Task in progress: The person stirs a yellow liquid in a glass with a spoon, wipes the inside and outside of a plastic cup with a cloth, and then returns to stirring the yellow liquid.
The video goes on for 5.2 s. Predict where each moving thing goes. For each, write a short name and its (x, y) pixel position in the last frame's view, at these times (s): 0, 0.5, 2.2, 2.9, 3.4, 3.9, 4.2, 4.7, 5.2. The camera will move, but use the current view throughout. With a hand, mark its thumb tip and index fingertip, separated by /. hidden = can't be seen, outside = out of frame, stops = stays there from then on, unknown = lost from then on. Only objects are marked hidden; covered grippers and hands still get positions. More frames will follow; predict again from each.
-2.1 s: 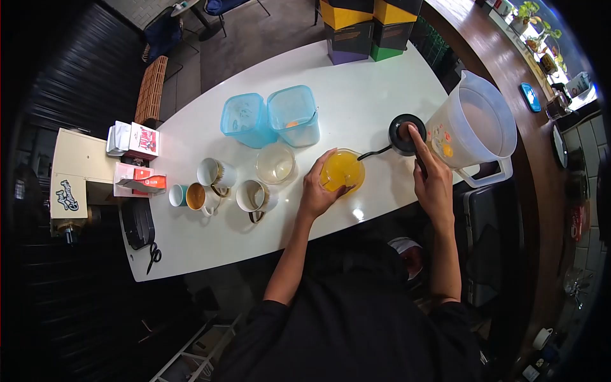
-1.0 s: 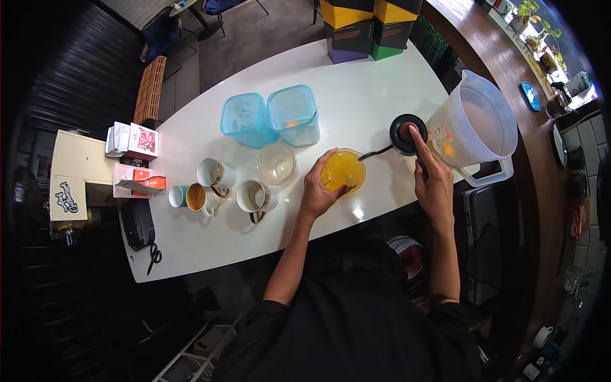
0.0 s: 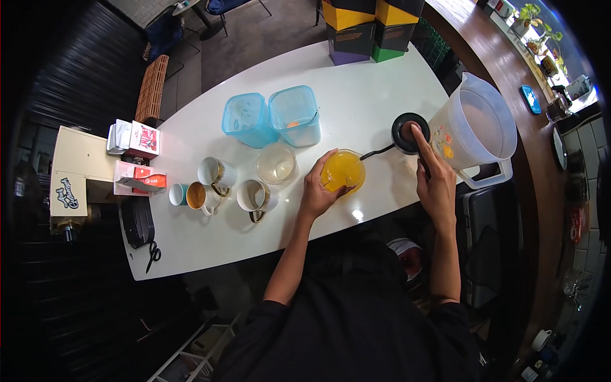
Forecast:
black gooseneck kettle: (410, 134) (408, 134) (401, 136) (395, 131) (389, 126) stops
metal spoon: (348, 183) (348, 183) (348, 183) (348, 183) (348, 183) (352, 181) (345, 183) (356, 170) (342, 171)
right hand: (424, 165)/(416, 124) (423, 165)/(414, 124) (414, 164)/(406, 125) (404, 151)/(405, 116) (396, 142)/(400, 109) (359, 179)/(369, 188) (346, 179)/(357, 196) (359, 166)/(365, 171) (349, 169)/(348, 165)

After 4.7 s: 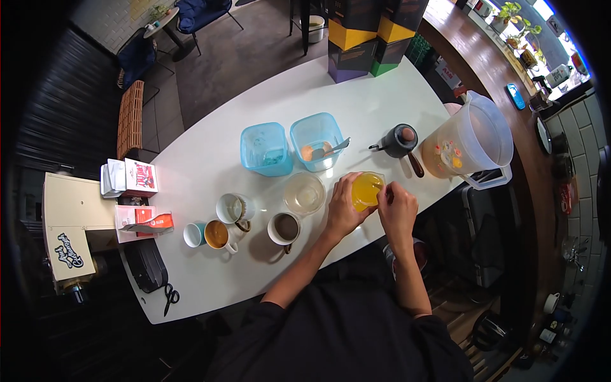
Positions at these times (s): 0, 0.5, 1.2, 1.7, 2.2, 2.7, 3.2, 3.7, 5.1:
metal spoon: (377, 189) (366, 193) (371, 188) (371, 198) (375, 186) (369, 185) (365, 192) (370, 194) (369, 196)
right hand: (382, 186)/(386, 189) (374, 190)/(373, 186) (377, 187)/(375, 182) (378, 196)/(376, 192) (383, 188)/(380, 183) (376, 187)/(374, 183) (373, 192)/(370, 187) (379, 194)/(375, 189) (378, 199)/(374, 194)

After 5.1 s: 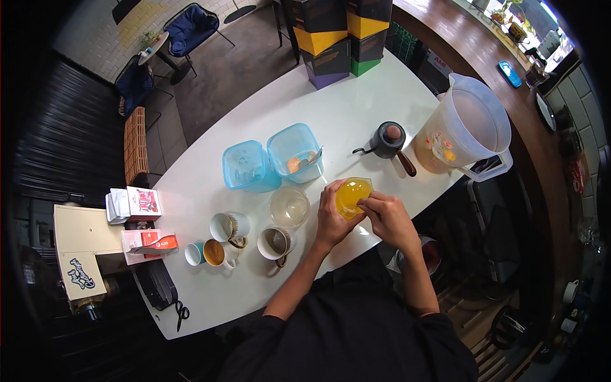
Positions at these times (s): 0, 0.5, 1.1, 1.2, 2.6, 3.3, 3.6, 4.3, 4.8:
metal spoon: (358, 202) (366, 193) (360, 188) (366, 191) (365, 190) (363, 192) (356, 202) (360, 203) (365, 193)
right hand: (366, 205)/(361, 201) (372, 194)/(369, 189) (367, 191)/(363, 187) (373, 192)/(370, 188) (372, 194)/(368, 189) (372, 195)/(367, 190) (367, 204)/(360, 200) (368, 205)/(362, 201) (373, 196)/(370, 192)

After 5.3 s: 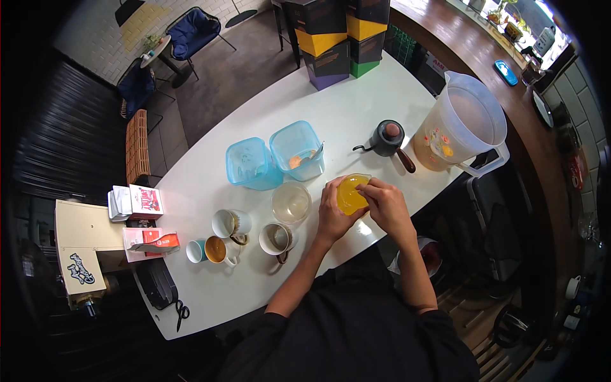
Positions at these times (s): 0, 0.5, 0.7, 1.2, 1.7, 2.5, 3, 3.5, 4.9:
left hand: (368, 205)/(347, 175) (366, 205)/(346, 174) (367, 205)/(346, 174) (367, 205)/(346, 174) (367, 207)/(346, 173) (347, 218)/(335, 189) (349, 215)/(337, 187) (355, 213)/(338, 181) (363, 208)/(345, 173)
right hand: (365, 192)/(358, 187) (364, 200)/(358, 195) (364, 191)/(358, 186) (365, 196)/(359, 191) (373, 189)/(371, 186) (372, 188)/(369, 184) (360, 191)/(356, 187) (359, 198)/(355, 195) (362, 198)/(357, 194)

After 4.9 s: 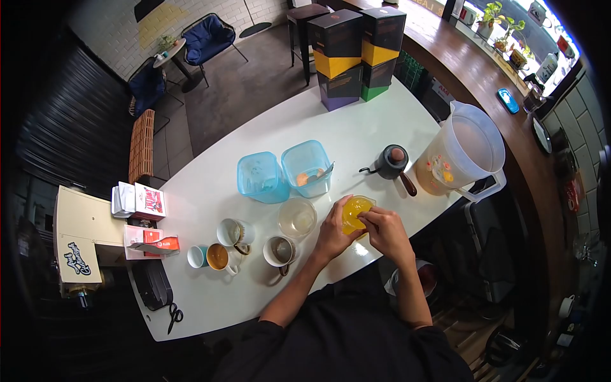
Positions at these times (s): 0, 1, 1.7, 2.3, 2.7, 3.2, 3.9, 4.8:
metal spoon: (359, 216) (361, 206) (360, 209) (359, 213) (366, 214) (368, 207) (366, 212) (375, 210)
left hand: (365, 227)/(350, 193) (365, 226)/(350, 193) (367, 228)/(350, 193) (368, 228)/(350, 193) (368, 228)/(350, 194) (366, 227)/(349, 194) (368, 228)/(350, 194) (316, 246)/(299, 208)
right hand: (365, 217)/(361, 213) (368, 209)/(363, 205) (365, 211)/(361, 207) (365, 214)/(360, 211) (372, 214)/(368, 210) (373, 208)/(370, 204) (372, 211)/(369, 207) (400, 207)/(396, 204)

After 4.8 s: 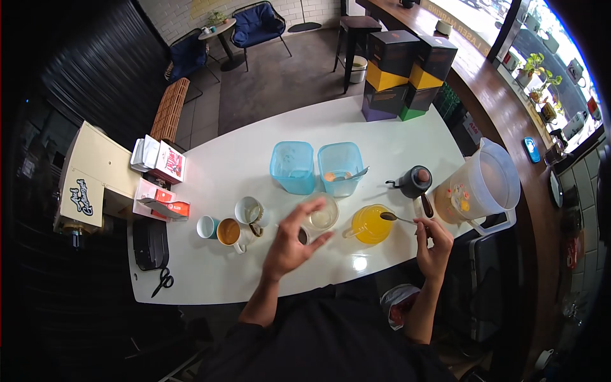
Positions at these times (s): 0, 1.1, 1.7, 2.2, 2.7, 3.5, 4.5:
metal spoon: (397, 219) (388, 224) (388, 222) (387, 230) (387, 230) (387, 230) hidden
clear plastic cup: (322, 214) (319, 213) (300, 225) (324, 230) (347, 232) (467, 294) (469, 298)
dark gray cloth: (487, 269) (487, 269) (487, 269) (487, 269) (487, 269) (487, 269) (494, 305)
left hand: (336, 240)/(328, 200) (320, 230)/(319, 187) (294, 248)/(273, 183) (300, 230)/(326, 186) (331, 233)/(353, 194) (466, 308)/(477, 282) (472, 305)/(474, 288)
right hand: (419, 222)/(416, 218) (394, 222)/(394, 220) (390, 223)/(392, 217) (402, 227)/(407, 217) (356, 265)/(370, 240) (455, 320)/(468, 298) (491, 314)/(491, 309)

